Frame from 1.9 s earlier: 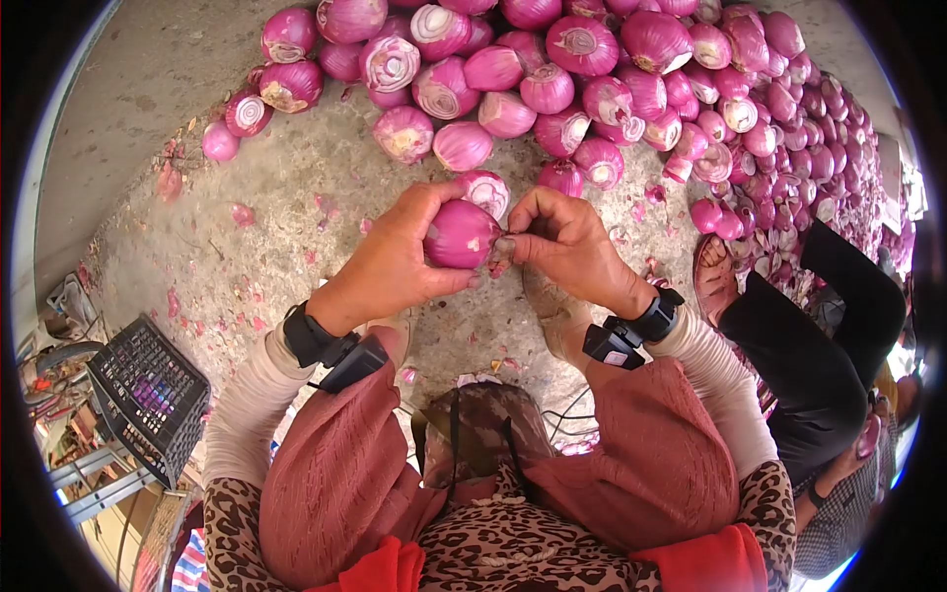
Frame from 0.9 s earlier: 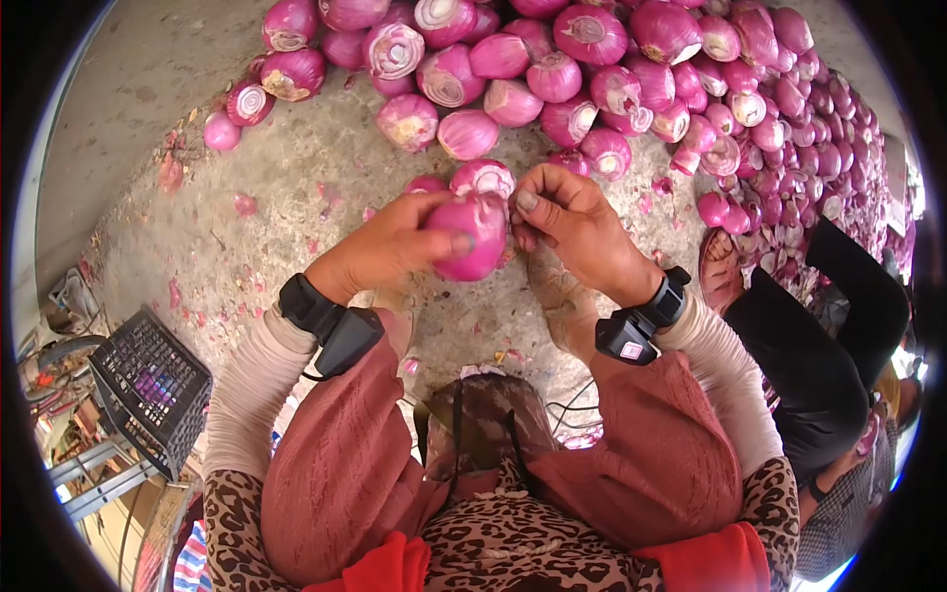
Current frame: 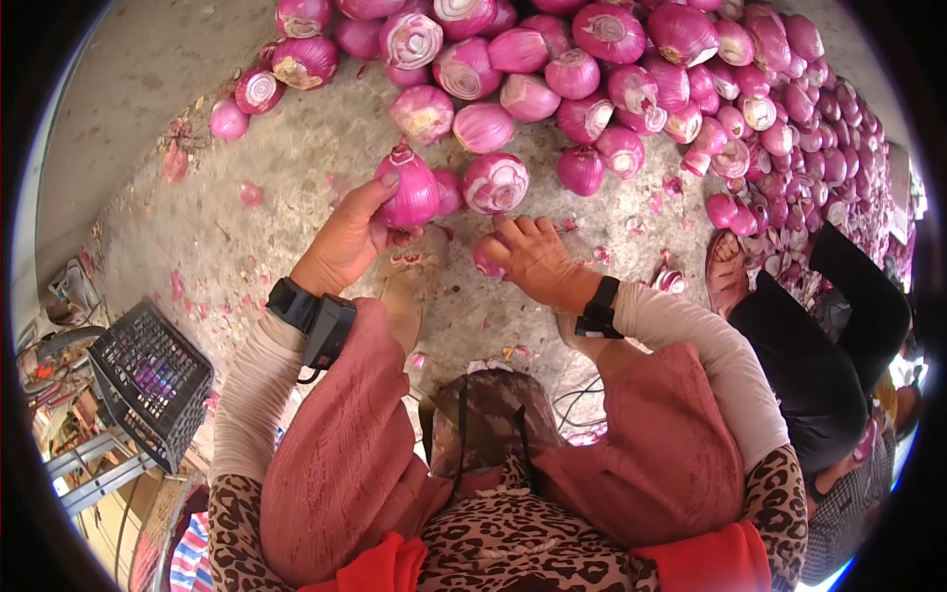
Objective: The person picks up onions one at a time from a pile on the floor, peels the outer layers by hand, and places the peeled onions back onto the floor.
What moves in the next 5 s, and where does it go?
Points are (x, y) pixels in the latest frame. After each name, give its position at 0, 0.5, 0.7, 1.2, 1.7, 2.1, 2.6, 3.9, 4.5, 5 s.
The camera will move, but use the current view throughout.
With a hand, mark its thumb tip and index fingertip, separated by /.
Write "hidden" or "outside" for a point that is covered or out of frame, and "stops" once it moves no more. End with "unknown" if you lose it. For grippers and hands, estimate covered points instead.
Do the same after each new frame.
medium peeled red onion: (405, 189) (434, 203) (456, 210) (455, 215) (469, 227) (455, 208) (455, 205) (517, 219) (527, 209) (512, 224)
small oval red onion: (490, 258) (529, 218) (537, 219) (528, 227) (548, 259) (559, 207) (567, 180) (551, 143) stops
left hand: (387, 172)/(412, 170) (407, 170)/(445, 179) (425, 165)/(470, 185) (422, 169)/(479, 204) (433, 185)/(473, 199) (418, 174)/(466, 186) (418, 171)/(466, 184) (473, 190)/(474, 197) (468, 191)/(477, 198) (482, 206)/(469, 238)
right hand: (511, 258)/(490, 237) (557, 188)/(502, 198) (568, 185)/(511, 205) (559, 194)/(509, 210) (551, 207)/(511, 218) (579, 173)/(543, 184) (593, 158)/(556, 166) (560, 197)/(512, 215) (549, 215)/(522, 184) (521, 266)/(513, 182)

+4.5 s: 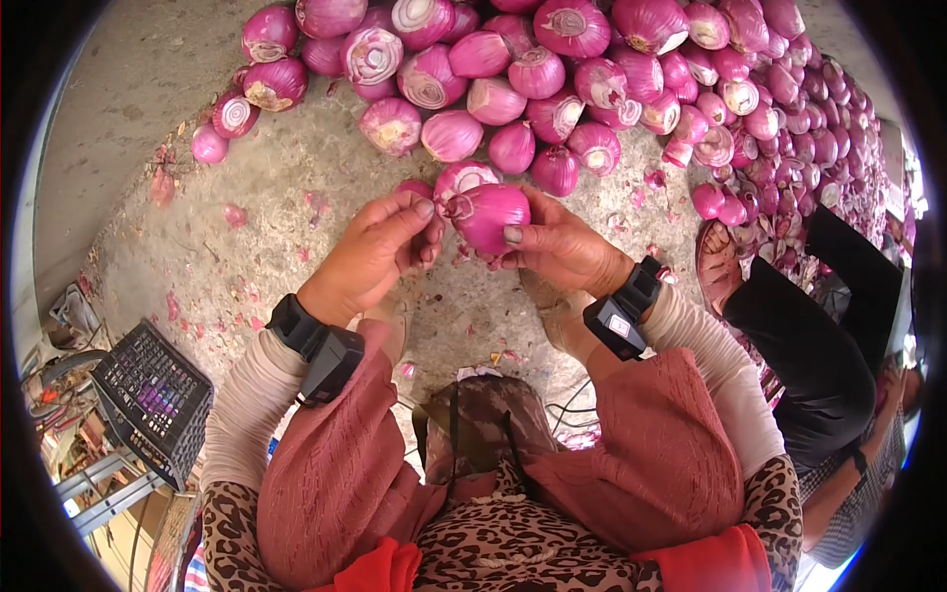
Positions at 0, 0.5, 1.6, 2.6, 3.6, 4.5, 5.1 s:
medium peeled red onion: (490, 218) (477, 233) (473, 246) (438, 238) (443, 232) (465, 232) (489, 239)
small dark magenta onion: (553, 170) (553, 170) (553, 170) (553, 170) (534, 218) (544, 272) (537, 287)
left hand: (428, 204)/(439, 210) (445, 218)/(437, 250) (427, 224)/(431, 251) (421, 238)/(404, 251) (425, 235)/(411, 252) (414, 217)/(419, 244) (421, 208)/(430, 221)
right hand: (511, 222)/(488, 191) (487, 276)/(477, 190) (502, 272)/(478, 237) (552, 197)/(582, 147) (579, 227)/(546, 172) (540, 216)/(501, 210) (518, 246)/(478, 221)

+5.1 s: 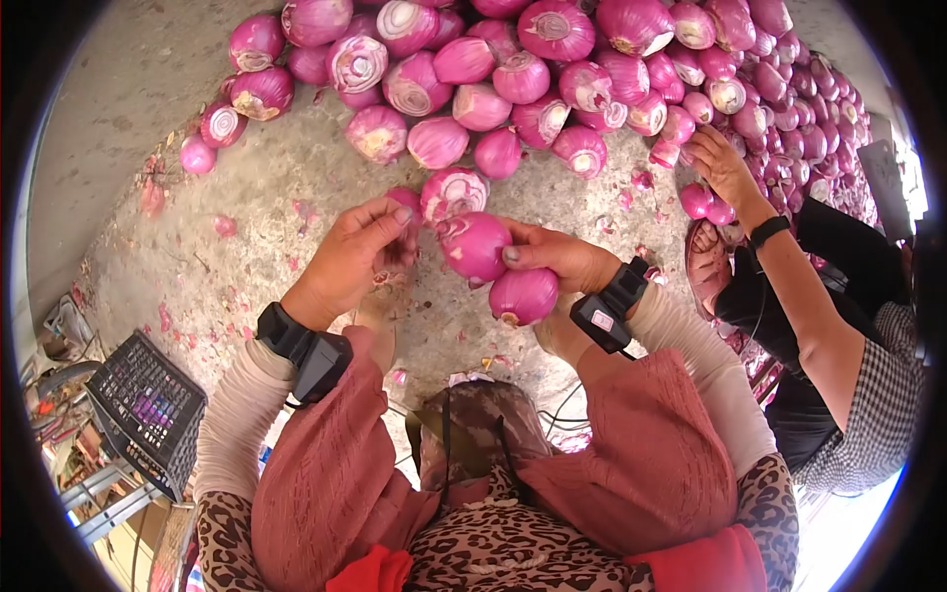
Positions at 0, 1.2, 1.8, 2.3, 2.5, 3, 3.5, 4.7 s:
medium peeled red onion: (475, 246) (464, 262) (448, 256) (412, 216) (404, 211) (384, 204) (364, 206) (319, 214)
small dark magenta onion: (524, 293) (519, 299) (501, 303) (493, 239) (489, 225) (499, 170) (457, 145) (457, 145)
left hand: (407, 216)/(416, 229) (420, 212)/(439, 227) (447, 265)/(449, 230) (416, 225)/(421, 195) (400, 211)/(418, 188) (384, 201)/(399, 184) (384, 199)/(389, 181) (363, 214)/(354, 198)
right hand: (504, 253)/(465, 228) (499, 242)/(462, 257) (476, 254)/(451, 259) (507, 219)/(474, 212) (511, 220)/(478, 202) (516, 165)/(494, 170) (504, 164)/(508, 138) outside

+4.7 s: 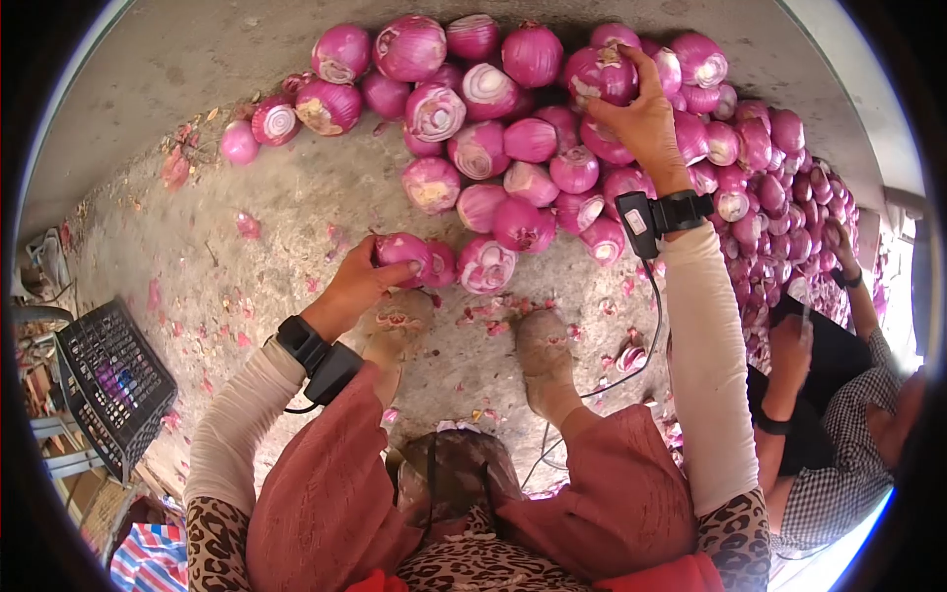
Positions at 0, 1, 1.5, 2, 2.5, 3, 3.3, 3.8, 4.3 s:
medium peeled red onion: (402, 259) (438, 247) (464, 228) (464, 228) (464, 228) (464, 228) (464, 228) (464, 228) (448, 224)
large round red onion: (599, 78) (547, 205) (500, 260) (468, 268) (465, 267) (442, 271) (422, 268) (388, 269) (388, 281)
left hand: (415, 261)/(402, 241) (435, 250)/(426, 220) (443, 240)/(430, 203) (454, 256)/(460, 225) (470, 304)/(459, 219) (429, 248)/(450, 226) (389, 221)/(432, 226) (358, 221)/(396, 224) (369, 230)/(392, 233)
right hand: (581, 96)/(619, 42) (582, 228)/(556, 148) (506, 299)/(507, 211) (499, 296)/(490, 222) (484, 298)/(490, 215) (485, 281)/(480, 235) (530, 236)/(513, 228) (542, 240)/(542, 217) (458, 254)/(426, 226)

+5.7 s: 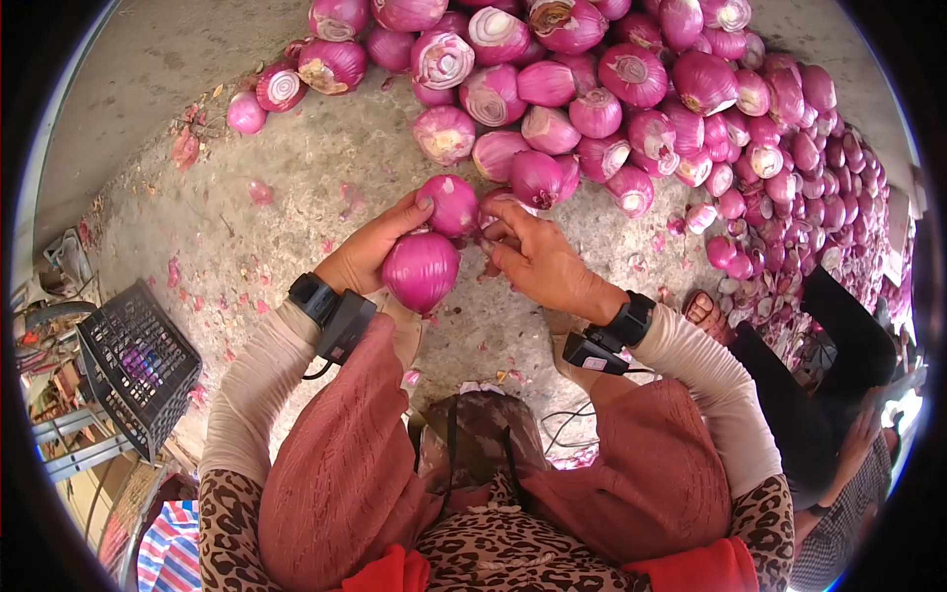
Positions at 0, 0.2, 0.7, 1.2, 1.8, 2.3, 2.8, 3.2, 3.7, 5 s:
medium peeled red onion: (447, 206) (449, 203) (442, 202) (482, 208) (481, 214) (471, 215) (438, 209) (441, 210) (455, 209) (439, 196)
small dark magenta onion: (536, 178) (536, 178) (537, 165) (530, 175) (530, 175) (530, 175) (530, 175) (538, 167) (520, 200) (487, 239)
large round red onion: (420, 269) (425, 263) (414, 260) (429, 287) (431, 290) (432, 296) (410, 286) (412, 288) (421, 289) (405, 292)
left hand: (435, 195)/(455, 187) (432, 186)/(450, 185) (421, 185)/(446, 188) (447, 208)/(472, 234) (459, 208)/(481, 195) (467, 243)/(477, 191) (416, 212)/(452, 228) (418, 205)/(453, 225) (430, 214)/(455, 220) (375, 182)/(473, 198)
right hand: (496, 240)/(489, 206) (533, 205)/(546, 155) (536, 192)/(538, 137) (487, 241)/(491, 166) (517, 186)/(495, 202) (504, 233)/(494, 192) (537, 208)/(559, 153) (552, 167)/(545, 144) (548, 196)/(523, 177) (500, 261)/(489, 202)

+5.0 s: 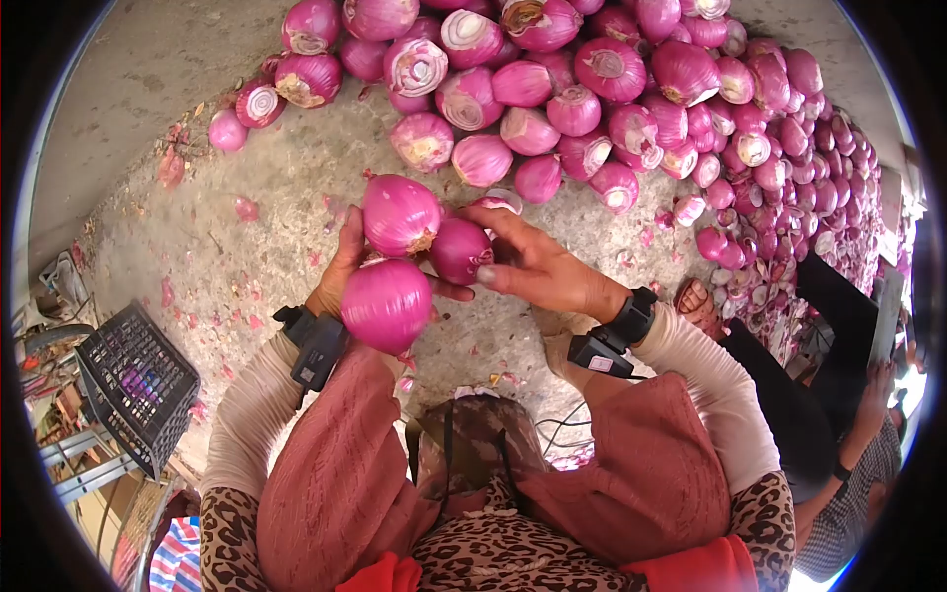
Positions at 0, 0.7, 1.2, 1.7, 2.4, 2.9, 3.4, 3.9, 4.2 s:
medium peeled red onion: (401, 215) (402, 235) (397, 227) (410, 221) (428, 201) (430, 225) (397, 182) (389, 166) (394, 161)
small oval red onion: (537, 178) (538, 175) (533, 209) (531, 250) (545, 255) (552, 281) (551, 194) (540, 184) (540, 184)
small dark magenta onion: (460, 250) (454, 263) (448, 256) (482, 250) (497, 234) (502, 261) (458, 215) (438, 201) (443, 195)
large round red onion: (386, 305) (387, 316) (386, 309) (404, 301) (420, 280) (414, 310) (401, 261) (397, 240) (401, 233)
left hand: (349, 198)/(450, 207) (351, 222)/(433, 218) (352, 212)/(432, 217) (371, 200)/(451, 213) (389, 182)/(461, 204) (377, 200)/(460, 219) (353, 171)/(444, 187) (353, 154)/(421, 170) (362, 147)/(424, 165)
right hand: (479, 269)/(466, 210) (520, 183)/(541, 195) (545, 229)/(528, 185) (541, 243)/(512, 223) (547, 218)/(524, 215) (522, 242)/(485, 225) (565, 174)/(541, 171) (609, 72)/(622, 36) (587, 73)/(601, 35)

